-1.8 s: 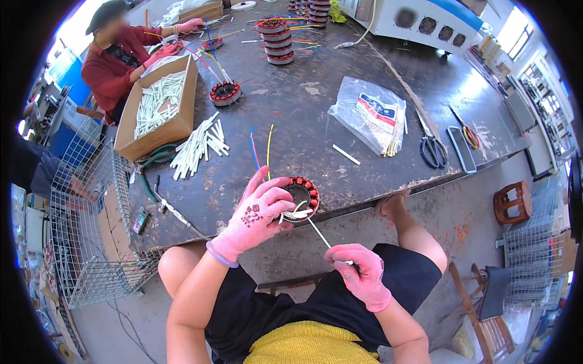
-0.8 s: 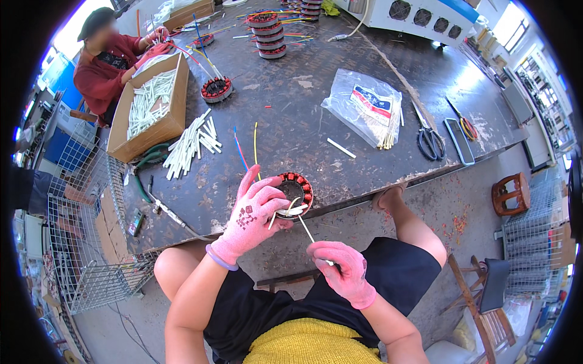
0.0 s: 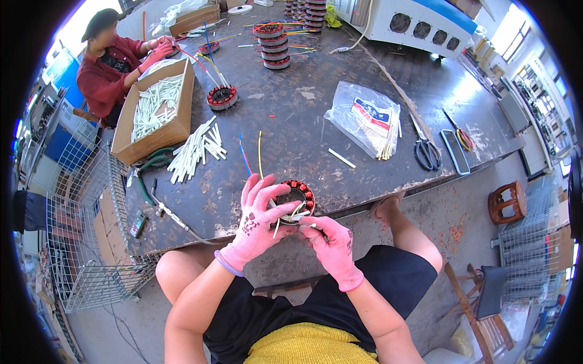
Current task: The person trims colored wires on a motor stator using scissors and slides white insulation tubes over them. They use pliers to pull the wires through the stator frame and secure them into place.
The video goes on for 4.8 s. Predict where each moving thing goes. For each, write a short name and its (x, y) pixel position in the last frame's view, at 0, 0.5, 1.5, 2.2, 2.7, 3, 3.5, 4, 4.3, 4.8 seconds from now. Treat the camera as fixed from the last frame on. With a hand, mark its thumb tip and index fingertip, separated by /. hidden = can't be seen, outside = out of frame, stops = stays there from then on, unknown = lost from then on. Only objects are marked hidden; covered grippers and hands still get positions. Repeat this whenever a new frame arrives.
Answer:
red-coiled motor stator with colored wires: (293, 202) (295, 201) (295, 202) (295, 199) (299, 199) (299, 200) (289, 200) (291, 198) (274, 193) (278, 192)
large black-handled scissors: (424, 147) (424, 147) (424, 147) (424, 147) (424, 147) (424, 147) (424, 147) (424, 147) (422, 146) (345, 241)
white cable tie: (299, 217) (304, 217) (302, 215) (302, 201) (311, 208) (311, 208) (292, 195) (290, 219) (246, 200) (245, 214)
left hand: (291, 231)/(299, 204) (295, 231)/(303, 207) (297, 230)/(303, 208) (302, 219)/(302, 208) (307, 227)/(305, 209) (303, 227)/(302, 209) (304, 227)/(300, 211) (294, 226)/(296, 210) (253, 213)/(257, 186) (259, 211)/(259, 201)
right hand: (305, 230)/(302, 219) (310, 225)/(302, 230) (304, 217)/(298, 228) (309, 213)/(308, 204) (323, 209)/(318, 196) (309, 216)/(306, 210) (293, 183)/(294, 184) (418, 149)/(430, 148) (423, 151)/(432, 154) (347, 258)/(332, 262)

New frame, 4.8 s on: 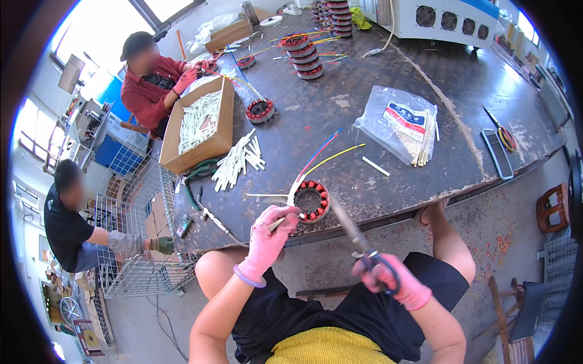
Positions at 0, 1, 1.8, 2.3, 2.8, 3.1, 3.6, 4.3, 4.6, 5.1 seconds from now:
large black-handled scissors: (366, 252) (327, 259) (309, 256) (305, 259) (298, 253) (294, 253) (288, 245) (480, 152) (461, 151) (461, 151)
white cable tie: (278, 222) (265, 221) (261, 216) (255, 215) (257, 201) (253, 201) (254, 200) (209, 195) (133, 203) hidden
left hand: (291, 220)/(292, 210) (274, 217)/(284, 218) (268, 206)/(279, 213) (264, 203)/(277, 206) (271, 191)/(282, 193) (268, 190)/(279, 192) (267, 190)/(278, 194) (214, 189)/(230, 187) (142, 194)/(147, 195) (182, 188)/(171, 183)
right hand: (370, 269)/(358, 271) (326, 272)/(323, 277) (312, 256)/(301, 276) (307, 265)/(300, 277) (306, 254)/(288, 269) (300, 254)/(285, 270) (295, 242)/(279, 261) (473, 164)/(485, 157) (451, 150)/(454, 142) (343, 190)/(353, 184)

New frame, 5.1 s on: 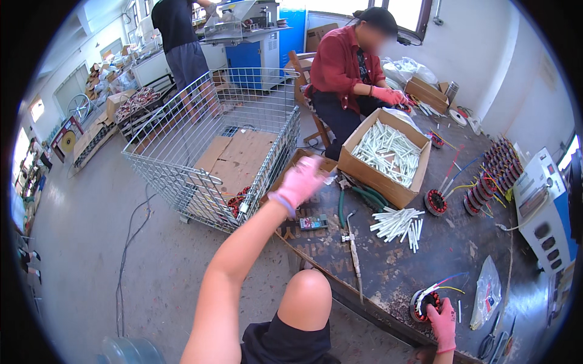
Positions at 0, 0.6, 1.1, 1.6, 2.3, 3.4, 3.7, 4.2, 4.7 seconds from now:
red-coiled motor stator with colored wires: (425, 306) (350, 215) (215, 187) hidden hidden hidden hidden hidden hidden
red-coiled motor stator with colored wires: (436, 202) (436, 202) (436, 202) (434, 202) (425, 292) (436, 298) stops
white insulation tube: hidden hidden hidden hidden hidden (405, 301) (403, 316) (393, 324) (400, 334)
left hand: (334, 182)/(324, 164) (326, 237)/(338, 229) (206, 180)/(204, 178) (263, 181)/(256, 167) (409, 230)/(406, 225) (408, 300)/(407, 294) (421, 245)/(424, 233) (404, 224)/(406, 217) (413, 291)/(425, 283)
right hand: (432, 307)/(438, 307) (395, 285)/(406, 258) (411, 286)/(413, 275) (437, 215)/(441, 207) (403, 292)/(416, 291) (401, 319)/(401, 310) (397, 324)/(394, 318) (387, 334)/(386, 327) (398, 341)/(390, 342)

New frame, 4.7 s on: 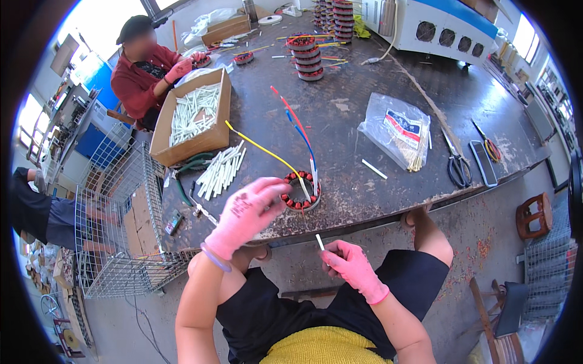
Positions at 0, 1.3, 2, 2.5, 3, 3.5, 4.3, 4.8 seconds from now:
red-coiled motor stator with colored wires: (301, 191) (300, 206) (297, 211) (296, 213) (292, 210) (294, 209) stops
left hand: (280, 202)/(285, 185) (294, 220)/(283, 187) (283, 233)/(287, 191) (293, 238)/(287, 207) (296, 237)/(292, 215) (297, 237)/(293, 217) (294, 234)/(292, 220) (293, 233)/(290, 220)
right hand: (323, 253)/(322, 257) (304, 225)/(305, 192) (318, 211)/(310, 196) (295, 213)/(294, 209) (302, 219)/(299, 214) (308, 220)/(305, 216) (320, 222)/(312, 210) (311, 220)/(313, 211)

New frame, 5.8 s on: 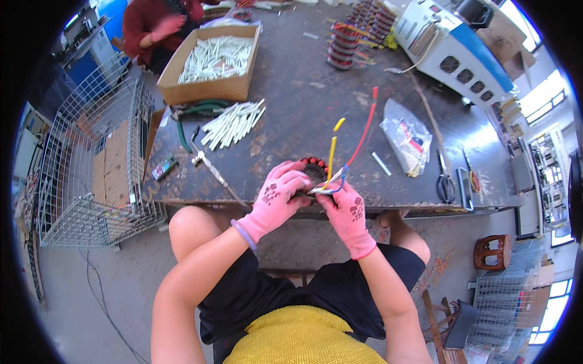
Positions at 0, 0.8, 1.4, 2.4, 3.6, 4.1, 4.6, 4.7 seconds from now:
left hand: (304, 204)/(308, 188) (301, 204)/(310, 190) (301, 202)/(309, 187) (291, 197)/(299, 190) (294, 198)/(303, 187) (296, 202)/(306, 190) stops
right hand: (319, 197)/(322, 186) (326, 196)/(324, 186) (326, 194)/(322, 183) (313, 200)/(316, 182) (394, 188)/(398, 179) (404, 177)/(405, 171) (419, 183)/(421, 178) (423, 186)/(424, 181)

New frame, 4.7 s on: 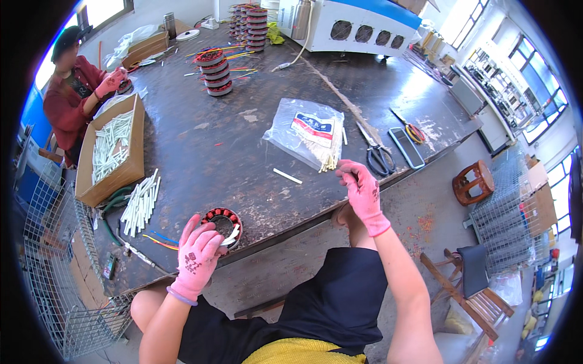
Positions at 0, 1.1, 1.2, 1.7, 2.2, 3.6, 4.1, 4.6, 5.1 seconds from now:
white cable tie: (333, 167) (292, 260) (278, 267) (263, 271) (258, 268) (226, 255) (234, 249) (242, 247) (246, 239)
left hand: (222, 249)/(221, 239) (231, 241)/(230, 232) (231, 242)/(229, 233) (230, 243)/(229, 234) (231, 246)/(229, 236) (221, 251)/(225, 241) (225, 250)/(231, 237) (231, 247)/(236, 234) (236, 245)/(239, 234)
right hand: (345, 174)/(343, 168) (312, 273)/(305, 267) (299, 284)/(291, 280) (278, 297)/(272, 286) (270, 291)/(263, 279) (237, 265)/(234, 255) (241, 261)/(238, 258) (246, 255)/(242, 258) (242, 241)/(245, 250)

